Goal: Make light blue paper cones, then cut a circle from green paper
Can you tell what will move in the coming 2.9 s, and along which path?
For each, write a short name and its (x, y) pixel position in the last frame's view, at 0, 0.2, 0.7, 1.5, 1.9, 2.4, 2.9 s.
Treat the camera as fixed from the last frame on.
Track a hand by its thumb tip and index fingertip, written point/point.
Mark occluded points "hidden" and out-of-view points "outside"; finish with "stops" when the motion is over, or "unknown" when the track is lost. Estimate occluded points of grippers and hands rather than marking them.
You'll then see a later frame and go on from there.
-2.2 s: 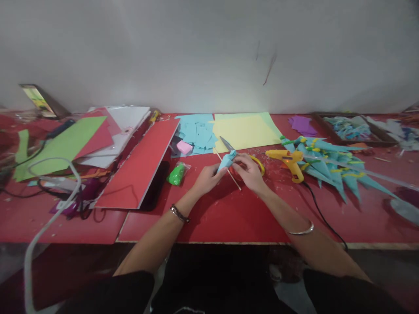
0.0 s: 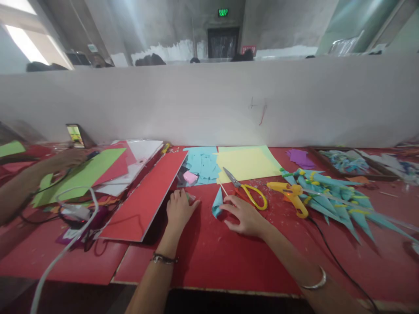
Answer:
bag of green clay: (189, 198) (189, 198) (204, 203) (214, 210) (215, 213) (216, 213) (217, 210)
left hand: (197, 200)/(186, 193) (198, 198)/(187, 196) (214, 209)/(207, 190) (219, 211)/(217, 189) (220, 215)/(219, 191) (216, 217)/(222, 194) (220, 215)/(221, 205)
right hand: (227, 221)/(218, 211) (228, 218)/(220, 211) (220, 206)/(213, 204) (215, 212)/(214, 205) (214, 216)/(211, 211) (214, 217)/(209, 216) (227, 200)/(225, 198)

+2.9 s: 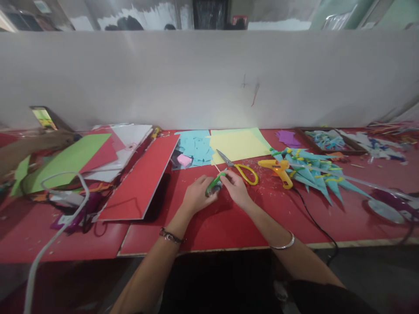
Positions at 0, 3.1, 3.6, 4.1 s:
bag of green clay: (211, 188) (182, 198) stops
left hand: (215, 192)/(215, 183) (203, 180)/(219, 162) (202, 190)/(210, 170) (215, 189)/(227, 176)
right hand: (220, 177)/(218, 176) (191, 240)/(199, 187) (190, 229)/(194, 183) (203, 214)/(204, 177)

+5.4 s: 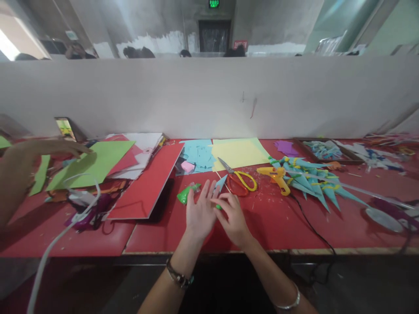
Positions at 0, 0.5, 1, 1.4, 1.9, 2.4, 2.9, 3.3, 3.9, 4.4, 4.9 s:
light blue paper cone: (220, 185) (220, 185) (216, 175) (220, 164) (213, 165) (219, 175) stops
small green clay ball: (218, 207) (198, 185) (210, 179) (219, 174) (228, 170) (231, 167) (228, 169) (228, 170) (225, 169) stops
left hand: (196, 187)/(210, 179) (192, 187)/(192, 187) (190, 173)/(192, 173) (225, 179)/(219, 170) (217, 175)/(214, 173) (218, 184)/(219, 176) (218, 184)/(217, 176) (218, 183)/(217, 176) (217, 183)/(217, 175) (217, 183)/(217, 176) (216, 180)/(213, 168)
right hand: (216, 209)/(210, 200) (227, 182)/(219, 175) (222, 183)/(217, 178) (220, 178)/(218, 175) (227, 172)/(226, 171) (232, 169)/(231, 166) (228, 172)/(226, 167) (229, 172)/(226, 166) (229, 172)/(226, 161) (227, 173)/(223, 162) (226, 174)/(223, 161)

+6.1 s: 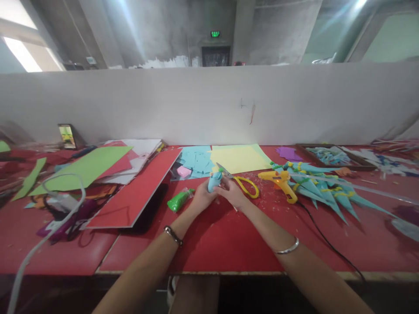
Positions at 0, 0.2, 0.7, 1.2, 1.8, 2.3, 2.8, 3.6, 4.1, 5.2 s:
light blue paper cone: (214, 181) (216, 184) (216, 195) (217, 204) (217, 204) (217, 204) (217, 204) (220, 197) (212, 180) (212, 191)
bag of green clay: (179, 200) (179, 200) (189, 192) (205, 187) (208, 191) (200, 208) (201, 209) (180, 205) stops
left hand: (221, 190)/(220, 184) (225, 193)/(224, 192) (199, 196)/(188, 190) (212, 192)/(209, 173) (218, 193)/(216, 188) (214, 184)/(213, 194) (211, 182)/(208, 195) (223, 197)/(215, 182) (220, 185)/(215, 181) (212, 174)/(218, 190)
right hand: (213, 188)/(211, 175) (214, 188)/(211, 182) (216, 187)/(215, 181) (215, 192)/(216, 180) (215, 188)/(212, 187) (215, 188)/(211, 182) (229, 174)/(229, 175) (224, 177)/(223, 179) (228, 175)/(223, 174) (217, 182)/(213, 182)

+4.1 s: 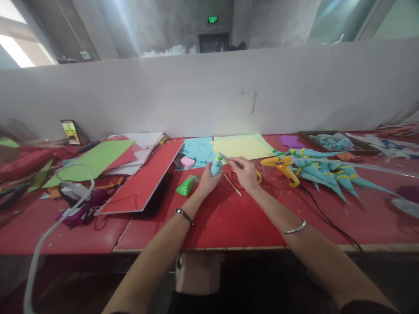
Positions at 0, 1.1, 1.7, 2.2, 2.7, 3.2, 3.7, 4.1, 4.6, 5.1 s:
light blue paper cone: (216, 167) (216, 177) (217, 177) (224, 172) (223, 171) (225, 173) (223, 176) stops
bag of green clay: (187, 185) (187, 185) (187, 185) (187, 185) (187, 185) (187, 185) (187, 185) (187, 185) (187, 185) (198, 182)
small green clay ball: (220, 158) (221, 158) (221, 157) (220, 156) (216, 162) (216, 167) (216, 171) (215, 172) stops
black smartphone: hidden hidden hidden hidden hidden hidden hidden (163, 181) (152, 196) (152, 196)
left hand: (223, 172)/(219, 169) (215, 160)/(222, 176) (217, 162)/(223, 178) (220, 168)/(221, 162) (217, 167)/(219, 176) (209, 169)/(209, 173) (180, 182)/(170, 176) (168, 186)/(156, 174) (183, 173)/(179, 164) (201, 188)/(192, 176)
right hand: (231, 162)/(227, 160) (221, 168)/(216, 168) (222, 168)/(220, 169) (219, 174)/(221, 159) (220, 174)/(220, 169) (222, 177)/(223, 167) (221, 179)/(222, 170) stops

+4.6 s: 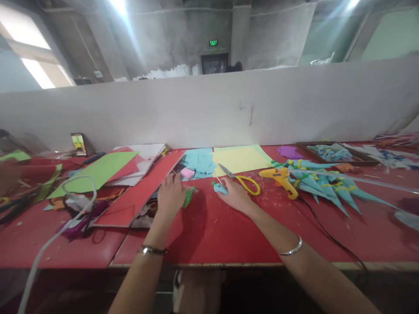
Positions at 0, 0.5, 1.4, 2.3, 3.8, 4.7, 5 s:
light blue paper cone: (221, 189) (221, 191) (225, 201) (225, 201) (223, 200) (215, 189) (215, 185)
bag of green clay: (189, 196) (196, 195) (207, 186) (202, 204) (187, 200) stops
small green clay ball: (213, 184) (213, 186) hidden hidden hidden hidden (220, 173)
left hand: (183, 184)/(180, 175) (201, 199)/(191, 187) (212, 190)/(218, 179) (214, 183)/(211, 194) (223, 194)/(215, 181) (224, 191)/(223, 185) (223, 189)/(217, 176)
right hand: (219, 192)/(221, 183) (218, 191)/(221, 184) (215, 184)/(213, 183) (213, 187)/(212, 189) (223, 178)/(224, 183) (220, 182)/(216, 183) (218, 184)/(213, 183)

